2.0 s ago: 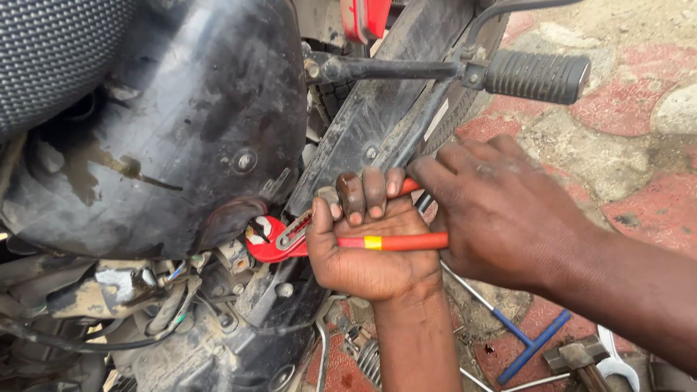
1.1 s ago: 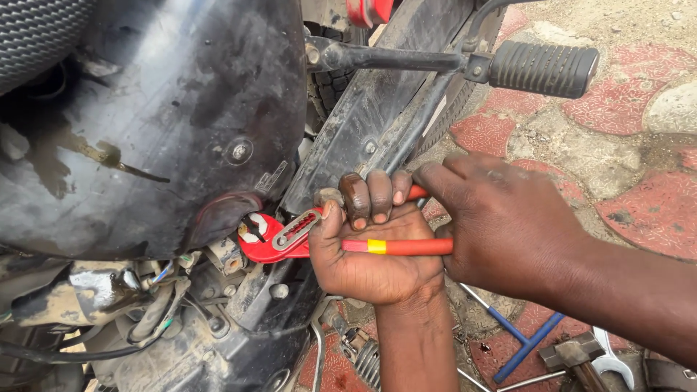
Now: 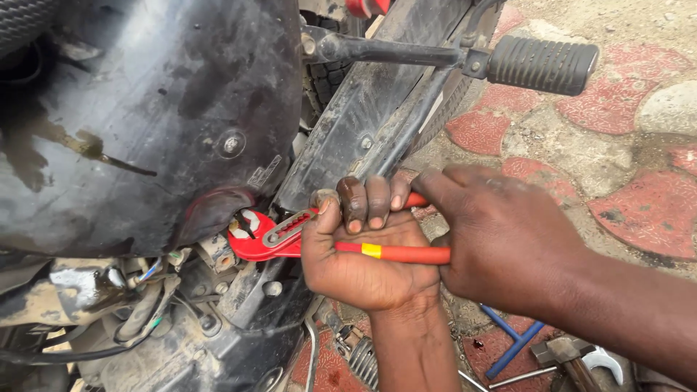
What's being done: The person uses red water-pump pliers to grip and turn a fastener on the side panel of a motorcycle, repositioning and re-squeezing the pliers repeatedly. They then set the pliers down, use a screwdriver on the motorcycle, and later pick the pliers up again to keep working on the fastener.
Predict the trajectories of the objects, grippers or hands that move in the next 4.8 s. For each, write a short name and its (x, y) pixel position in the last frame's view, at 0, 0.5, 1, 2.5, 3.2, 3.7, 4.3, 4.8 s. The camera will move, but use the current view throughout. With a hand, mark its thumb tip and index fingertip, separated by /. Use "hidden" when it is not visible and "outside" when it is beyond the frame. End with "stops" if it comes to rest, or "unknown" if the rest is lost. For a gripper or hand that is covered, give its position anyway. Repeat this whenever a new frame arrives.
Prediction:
left hand: (323, 201)/(334, 227) (311, 208)/(333, 201) (312, 214)/(330, 200) (364, 188)/(362, 218) (370, 187)/(357, 204) (360, 187)/(352, 212) (366, 196)/(352, 214) (374, 197)/(357, 209)
right hand: (448, 240)/(423, 188) (447, 252)/(417, 173) (455, 252)/(419, 175) (419, 261)/(432, 209) (418, 260)/(429, 212) (449, 230)/(441, 193) (419, 263)/(425, 216) (410, 269)/(414, 225)

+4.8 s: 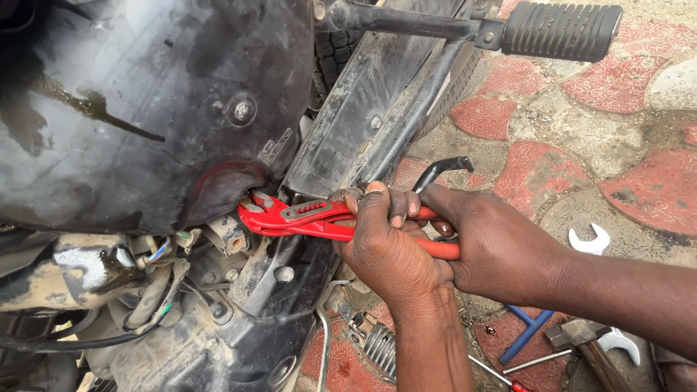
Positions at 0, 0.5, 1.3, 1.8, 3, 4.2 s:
red water-pump pliers: (343, 222) (338, 220) (351, 219) (348, 218) (353, 228) (359, 216)
left hand: (380, 186)/(363, 199) (371, 175)/(364, 206) (309, 192)/(351, 192) (316, 179)/(352, 199) (370, 164)/(387, 204) (366, 163)/(390, 202)
right hand: (420, 261)/(423, 216) (465, 217)/(459, 176) (459, 244)/(430, 169) (470, 238)/(441, 178) (471, 228)/(456, 173) (495, 205)/(474, 147)

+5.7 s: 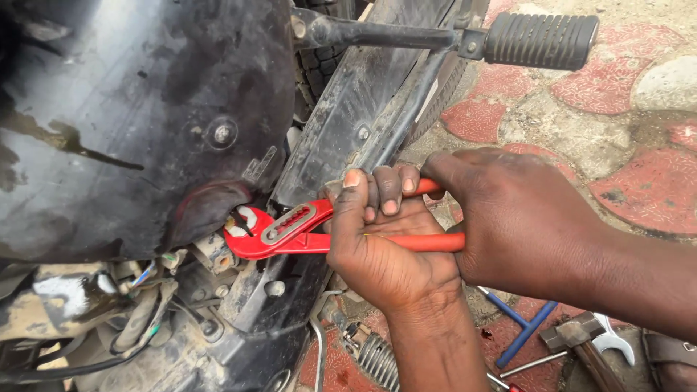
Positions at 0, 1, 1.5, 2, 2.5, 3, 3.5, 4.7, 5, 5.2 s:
red water-pump pliers: (331, 226) (340, 215) (344, 212) (338, 219) (334, 222) (335, 217) (340, 220) (445, 279) (454, 298) (411, 322)
left hand: (354, 172)/(357, 209) (329, 166)/(353, 205) (276, 196)/(338, 194) (305, 187)/(340, 211) (322, 182)/(347, 205) (285, 186)/(331, 210) (315, 208)/(332, 189) (163, 247)/(174, 255) (206, 288)/(191, 290) outside
right hand: (443, 239)/(441, 186) (471, 200)/(447, 140) (460, 210)/(424, 131) (439, 218)/(429, 169) (418, 243)/(426, 192) (456, 183)/(436, 145) (446, 244)/(410, 189) (444, 319)/(437, 336) (457, 345)/(442, 352) outside/(399, 382)

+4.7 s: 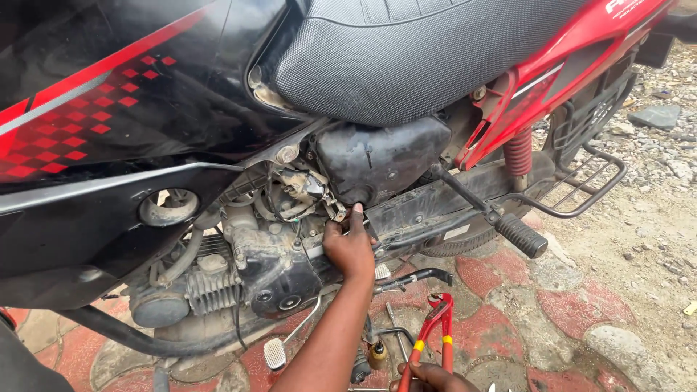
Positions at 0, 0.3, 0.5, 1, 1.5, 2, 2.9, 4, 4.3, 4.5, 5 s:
red water-pump pliers: (433, 338) (436, 343) (427, 311) (433, 319) (414, 323) (427, 359) hidden hidden hidden hidden outside
yellow-handled screwdriver: (378, 351) (378, 351) (378, 351) (378, 351) (378, 351) (378, 351) (371, 342) (428, 248) (400, 248) stops
left hand: (360, 206)/(357, 212) (363, 232)/(355, 228) (313, 264)/(345, 259) (236, 338)/(298, 309) (273, 328)/(284, 332) (302, 298)/(310, 279) (345, 214)/(354, 207) (378, 224)/(389, 216) (375, 231)/(388, 218) (377, 236)/(392, 219) (378, 236)/(390, 219)
right hand: (418, 359)/(405, 370) (423, 367)/(408, 371) (414, 372)/(395, 343) outside/(396, 343) (385, 376)/(376, 339) (400, 378)/(408, 375) (366, 362)/(391, 340) (418, 263)/(437, 231) (393, 271)/(409, 236) (394, 266)/(411, 232) (390, 271)/(406, 233)

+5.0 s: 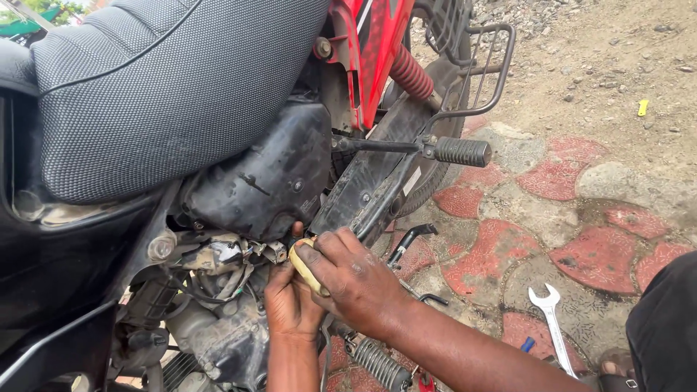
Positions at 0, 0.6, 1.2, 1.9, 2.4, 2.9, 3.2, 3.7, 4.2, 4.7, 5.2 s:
yellow-handled screwdriver: (306, 266) (295, 267) (293, 248) (326, 278) (222, 329) (184, 363) (165, 374) (189, 354) (251, 320) (283, 276) (313, 253)
left hand: (293, 257)/(297, 228) (290, 259)/(294, 228) (288, 251)/(290, 226) (284, 249)/(282, 234) (312, 288)/(312, 264) (310, 296)/(313, 282) (310, 297)/(313, 280) (308, 280)/(296, 259) (273, 264)/(278, 267) (285, 261)/(286, 259) (297, 253)/(299, 252)
right hand: (315, 295)/(299, 247) (312, 288)/(294, 244) (303, 264)/(297, 221) (375, 264)/(374, 249) (350, 281)/(344, 249) (342, 300)/(329, 269) (340, 301)/(327, 268) (348, 288)/(338, 255) (361, 280)/(357, 248) (385, 233)/(379, 219) (386, 224)/(377, 214)

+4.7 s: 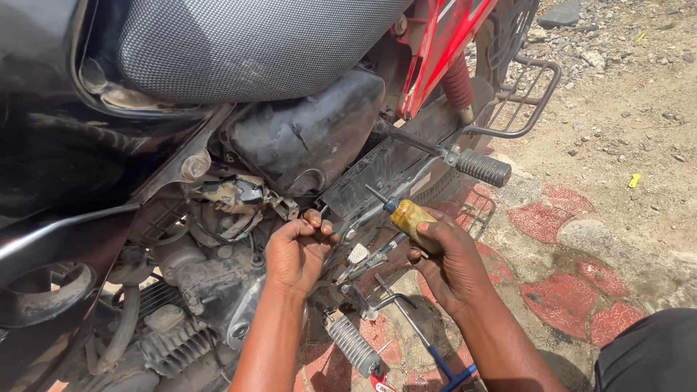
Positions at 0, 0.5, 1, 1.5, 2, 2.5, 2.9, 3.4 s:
yellow-handled screwdriver: (412, 220) (412, 213) (408, 216) (399, 238) (382, 245) (388, 241) stops
left hand: (309, 225)/(311, 224) (325, 221)/(327, 220) (332, 227)/(333, 216) (339, 253)/(343, 237) (339, 259)/(342, 245) (336, 256)/(334, 234) (320, 235)/(307, 226) (309, 221)/(306, 223)
right hand: (423, 226)/(414, 212) (429, 218)/(414, 207) (421, 219)/(410, 208) (399, 251)/(402, 222) (381, 264)/(382, 230) (388, 257)/(390, 226) (396, 247)/(400, 222) (391, 250)/(395, 224)

